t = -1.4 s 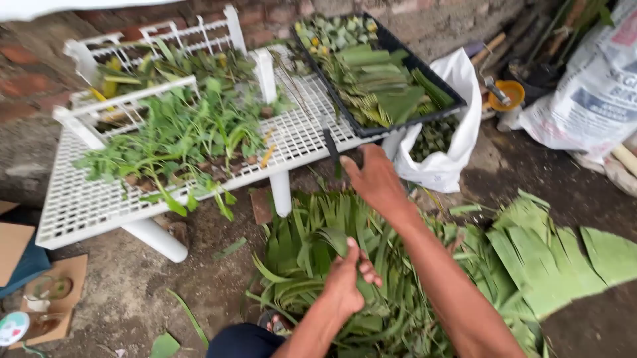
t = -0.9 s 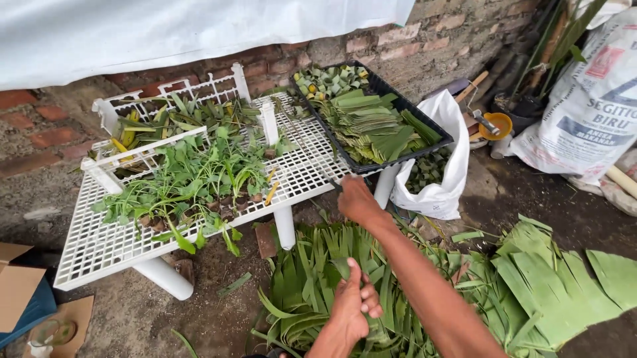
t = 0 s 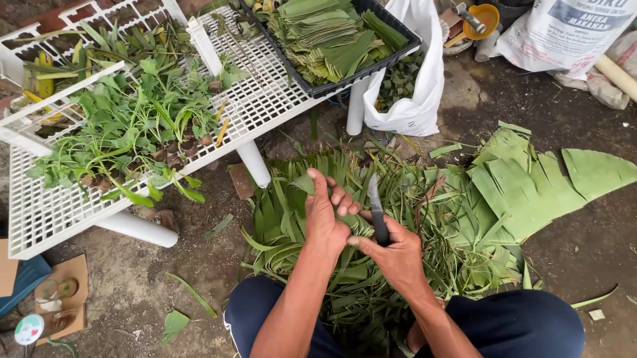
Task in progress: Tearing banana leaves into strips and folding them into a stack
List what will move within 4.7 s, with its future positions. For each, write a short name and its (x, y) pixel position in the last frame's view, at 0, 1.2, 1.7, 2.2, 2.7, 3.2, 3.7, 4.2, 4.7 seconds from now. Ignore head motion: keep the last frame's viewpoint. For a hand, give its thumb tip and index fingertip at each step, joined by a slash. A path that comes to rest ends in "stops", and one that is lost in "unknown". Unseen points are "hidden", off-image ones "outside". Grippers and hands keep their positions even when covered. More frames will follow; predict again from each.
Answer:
small knife with black handle: (376, 211) (378, 209) (380, 207) (378, 204) (386, 215) (377, 209) (393, 194) (428, 186) (442, 198)
bundle of banana leaf strips: (306, 185) (298, 182) (301, 180) (295, 176) (310, 185) (306, 181) (301, 175) (325, 169) (331, 171)
left hand: (305, 171)/(329, 186) (301, 172)/(325, 188) (307, 174)/(331, 193) (297, 169)/(325, 177) (302, 174)/(330, 186) (308, 176)/(328, 189) (313, 169)/(333, 179) (365, 197)/(350, 151) (370, 199)/(358, 154)
right hand: (352, 240)/(364, 215) (352, 233)/(359, 224) (354, 228)/(361, 225) (352, 226)/(358, 223) (351, 231)/(359, 221) (347, 224)/(354, 221) (362, 215)/(367, 210) (398, 202)/(397, 196) (400, 205)/(402, 200)

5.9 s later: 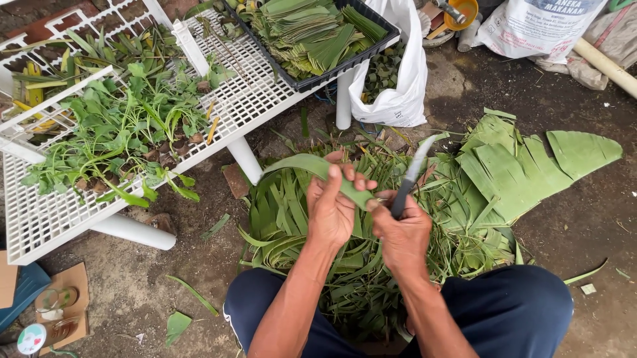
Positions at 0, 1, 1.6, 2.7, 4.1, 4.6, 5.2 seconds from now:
small knife with black handle: (409, 180) (388, 195) (390, 200) (396, 221) (406, 233) (410, 230) (423, 210)
bundle of banana leaf strips: (314, 164) (354, 203) (364, 219) (332, 188) (377, 205) (382, 206) (385, 208)
left hand: (334, 169)/(339, 152) (362, 229)/(366, 233) (362, 240)/(359, 236) (332, 183)/(340, 185) (375, 219)/(380, 219) (377, 226)/(381, 218) (378, 230)/(374, 218)
right hand: (372, 200)/(379, 195) (368, 209)/(371, 222) (363, 224)/(378, 223) (352, 235)/(381, 252) (425, 217)/(393, 230) (419, 210)/(429, 247) (407, 214)/(409, 192)

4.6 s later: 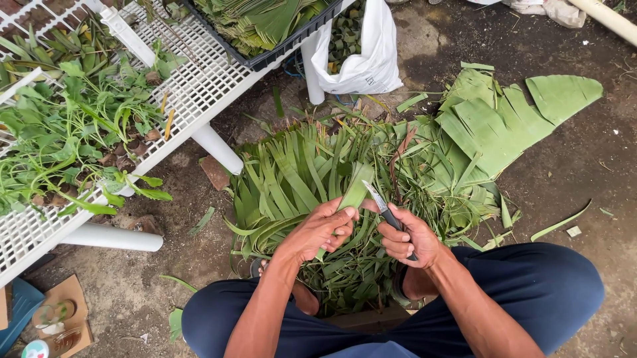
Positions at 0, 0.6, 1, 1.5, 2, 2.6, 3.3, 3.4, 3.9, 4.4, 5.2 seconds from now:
small knife with black handle: (385, 212) (397, 189) (383, 200) (380, 202) (391, 221) (387, 197) (397, 157) (396, 155) (387, 145) (380, 137) (360, 143)
bundle of banana leaf strips: (355, 190) (360, 191) (358, 204) (359, 207) (351, 194) (372, 175) (375, 149) (374, 148) (367, 134) (360, 125) (362, 131)
left hand: (352, 212)/(357, 202) (354, 215)/(351, 202) (355, 220)/(361, 218) (358, 221)/(362, 226) (352, 210)/(357, 206) (361, 209)/(371, 207) (362, 156)/(378, 159) (362, 154)/(377, 156) (320, 120)/(374, 151) (322, 110)/(368, 141) (308, 130)/(361, 156)
right hand: (392, 190)/(406, 227) (381, 195)/(381, 171) (379, 205)/(366, 196) (376, 206)/(379, 202) (396, 208)/(367, 214) (391, 189)/(371, 183) (403, 148)/(386, 134) (401, 146)/(384, 133) (389, 136)/(371, 127) (382, 130)/(366, 116) (375, 148)/(355, 146)

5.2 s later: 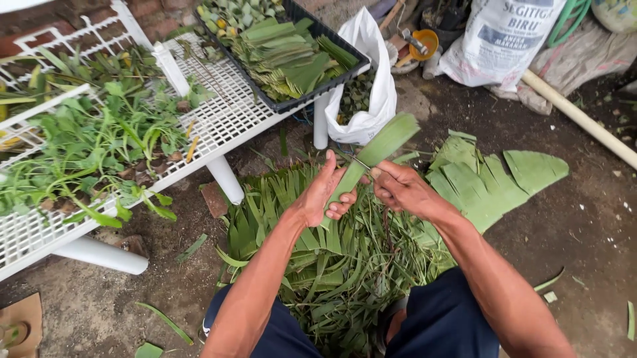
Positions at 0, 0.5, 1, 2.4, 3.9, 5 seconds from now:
small knife with black handle: (366, 168) (356, 179) (365, 193) (378, 218) (387, 201) (393, 204)
bundle of banana leaf strips: (370, 156) (357, 168) (319, 266) (333, 266) (367, 227) (378, 228)
left hand: (326, 149)/(367, 179) (306, 170)/(357, 195) (340, 188)/(347, 187) (364, 242)/(364, 232) (334, 168)/(335, 171) (365, 176)/(357, 176)
right hand: (379, 173)/(362, 170) (373, 187)/(351, 171) (373, 204)/(339, 177) (392, 226)/(382, 230) (368, 212)/(371, 212) (377, 216)/(380, 217)

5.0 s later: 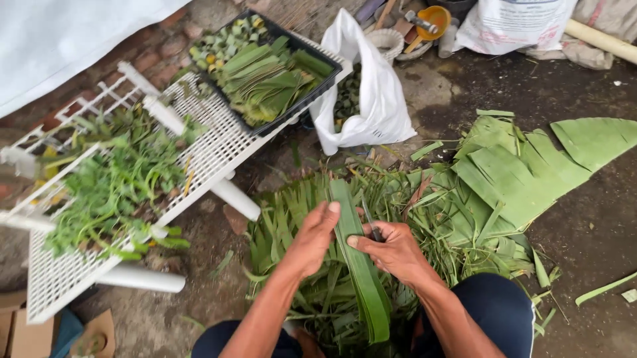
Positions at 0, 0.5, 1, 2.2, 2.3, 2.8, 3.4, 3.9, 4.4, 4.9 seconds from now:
small knife with black handle: (372, 226) (342, 270) (327, 280) (358, 253) (367, 244) (349, 268) (355, 253) (356, 221) (360, 246) (352, 252)
bundle of banana leaf strips: (358, 254) (315, 289) (296, 262) (328, 267) (325, 250) (294, 242) (301, 225) (335, 239) (314, 247) (333, 238)
left hand: (332, 204)/(335, 200) (304, 245)/(314, 240) (300, 257)/(299, 250) (310, 264)/(318, 255) (301, 263)/(308, 247) (271, 242)/(295, 227) (295, 245)/(323, 236) (333, 262)/(346, 262) (316, 246)/(329, 251) (329, 254)/(341, 260)
right hand: (356, 241)/(360, 241) (326, 286)/(329, 280) (329, 298)/(316, 266) (342, 267)/(343, 277) (349, 257)/(349, 265) (331, 278)/(326, 283) (331, 260)/(330, 251) (335, 231)/(342, 234) (359, 237)/(346, 232) (359, 248)/(336, 234)

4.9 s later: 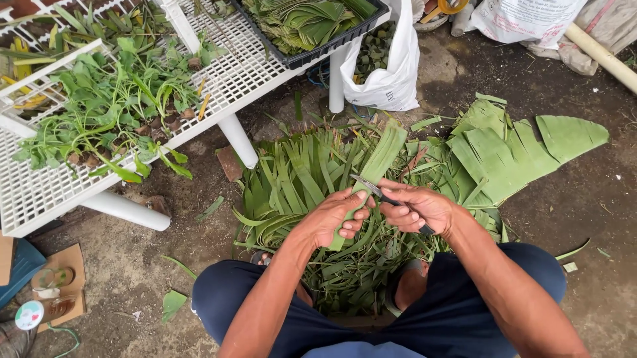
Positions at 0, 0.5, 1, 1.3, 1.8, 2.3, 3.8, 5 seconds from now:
small knife with black handle: (382, 195) (382, 191) (381, 189) (380, 189) (381, 189) (380, 189) stops
left hand: (365, 191)/(373, 200) (349, 172)/(372, 200) (338, 165)/(371, 198) (333, 163)/(371, 198) (332, 163)/(371, 199) stops

